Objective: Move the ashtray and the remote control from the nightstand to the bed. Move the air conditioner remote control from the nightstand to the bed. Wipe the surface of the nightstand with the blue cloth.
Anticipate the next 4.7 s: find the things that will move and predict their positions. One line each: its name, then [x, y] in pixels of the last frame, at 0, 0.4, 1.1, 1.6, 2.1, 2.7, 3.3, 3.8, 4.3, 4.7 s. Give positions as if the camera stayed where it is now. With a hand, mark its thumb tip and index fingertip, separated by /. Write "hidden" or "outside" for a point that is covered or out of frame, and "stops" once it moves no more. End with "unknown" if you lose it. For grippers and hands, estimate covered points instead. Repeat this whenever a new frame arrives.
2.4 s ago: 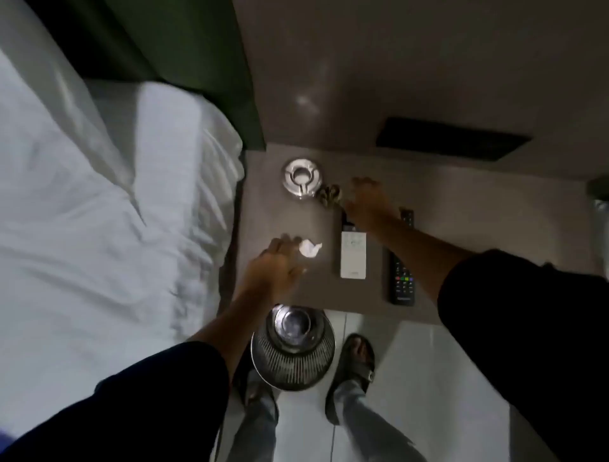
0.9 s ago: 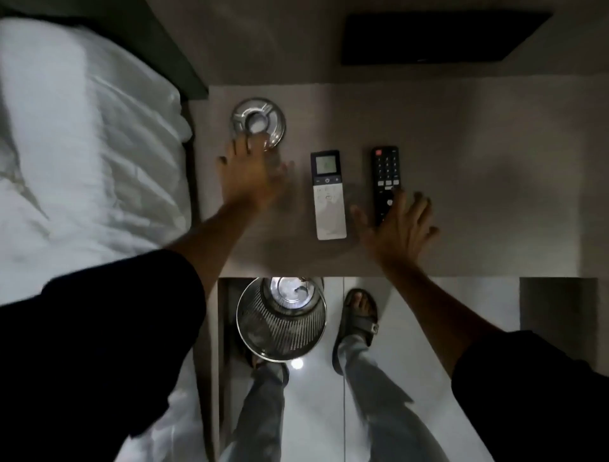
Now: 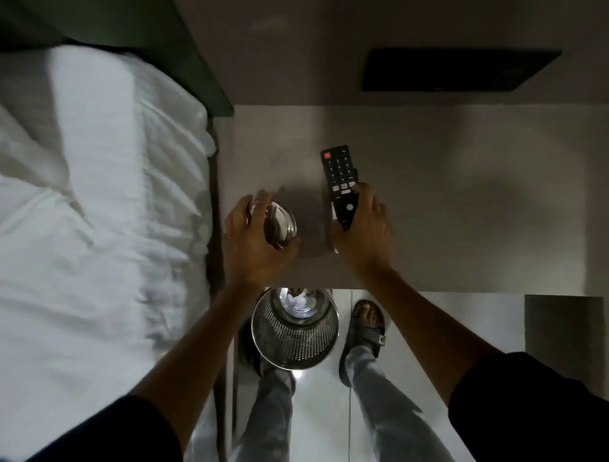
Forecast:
round steel ashtray: [274, 223] outside outside stops
black TV remote: [343, 189] [35, 256] [19, 288] stops
white air conditioner remote: [336, 215] [336, 215] [336, 215] [344, 212] [79, 311] [60, 358] stops
blue cloth: hidden outside outside outside outside [52, 430] [218, 329] [408, 246] [525, 258] [582, 218]
left hand: [298, 240]/[268, 193] [17, 318]/outside [154, 244]/[157, 220] [315, 250]/[313, 233] outside outside [105, 398]/[98, 382] [353, 241]/[342, 226] [417, 220]/[409, 193] [419, 216]/[411, 186]
right hand: [337, 222]/[356, 186] [84, 296]/[82, 255] [312, 238]/[328, 220] [319, 245]/[358, 222] [109, 369]/[101, 304] outside [227, 343]/[237, 334] [406, 237]/[444, 224] [502, 251]/[548, 241] [557, 202]/[605, 189]

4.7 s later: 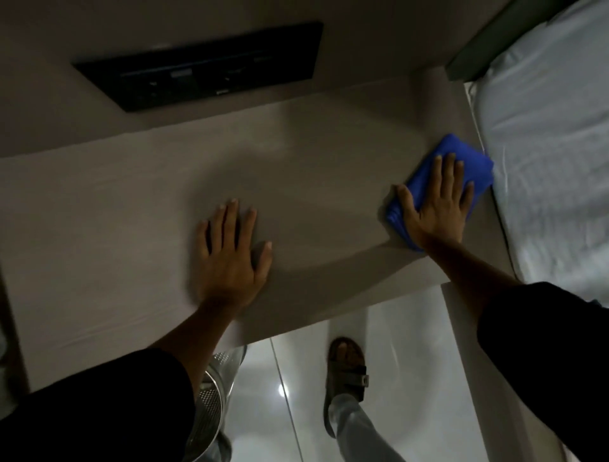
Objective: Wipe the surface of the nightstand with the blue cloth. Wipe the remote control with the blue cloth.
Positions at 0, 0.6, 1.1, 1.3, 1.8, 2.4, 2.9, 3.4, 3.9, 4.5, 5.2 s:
black TV remote: outside outside outside outside outside outside outside [172, 277] [222, 260] [211, 256] [211, 256]
blue cloth: [441, 191] [302, 155] [113, 228] [190, 246] [243, 249] [80, 326] [66, 282] [240, 311] [323, 303] [22, 424] outside
left hand: [263, 242]/[246, 209] [251, 248]/[236, 215] [63, 357]/[31, 334] [64, 365]/[37, 343] outside outside outside/[59, 439] [180, 303]/[195, 296] [223, 266]/[211, 245] outside outside
right hand: [402, 187]/[443, 160] [249, 176]/[274, 132] [34, 294]/[32, 237] [114, 300]/[122, 248] [195, 300]/[183, 251] outside [35, 392]/outside [234, 375]/[215, 349] [309, 334]/[307, 302] outside outside

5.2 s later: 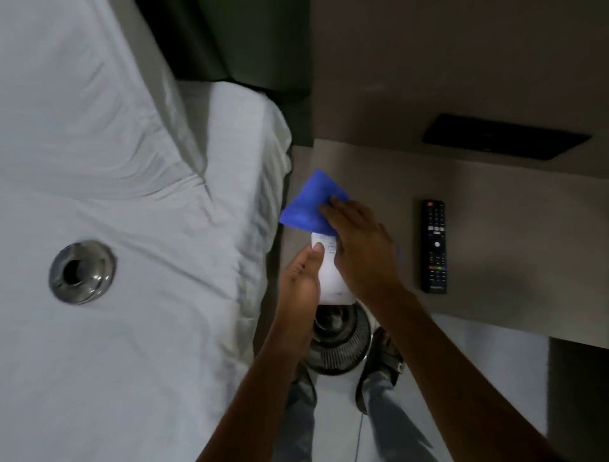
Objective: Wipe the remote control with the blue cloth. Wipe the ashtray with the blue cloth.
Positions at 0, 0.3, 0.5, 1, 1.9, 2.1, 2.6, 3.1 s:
round steel ashtray: [82, 271] [82, 271] [82, 271] [82, 271] [185, 265] [263, 244] [349, 175] [361, 170]
white air conditioner remote: [329, 265] [389, 223] [385, 236] [373, 238] [373, 238] [373, 238] [373, 238] hidden
blue cloth: [316, 207] [396, 241] [432, 277] [394, 270] [196, 221] [280, 203] [381, 247] [378, 245]
left hand: [321, 249]/[334, 243] [381, 244]/[387, 242] [371, 243]/[379, 241] [323, 229]/[331, 223] [173, 257]/[182, 245] [263, 249]/[274, 230] [336, 180]/[342, 180] [352, 205]/[358, 231]
right hand: [340, 238]/[326, 204] [418, 268]/[411, 244] [445, 278]/[443, 275] [408, 253]/[408, 245] [217, 250]/[216, 215] [279, 242]/[292, 202] [397, 249]/[384, 236] [383, 253]/[395, 222]

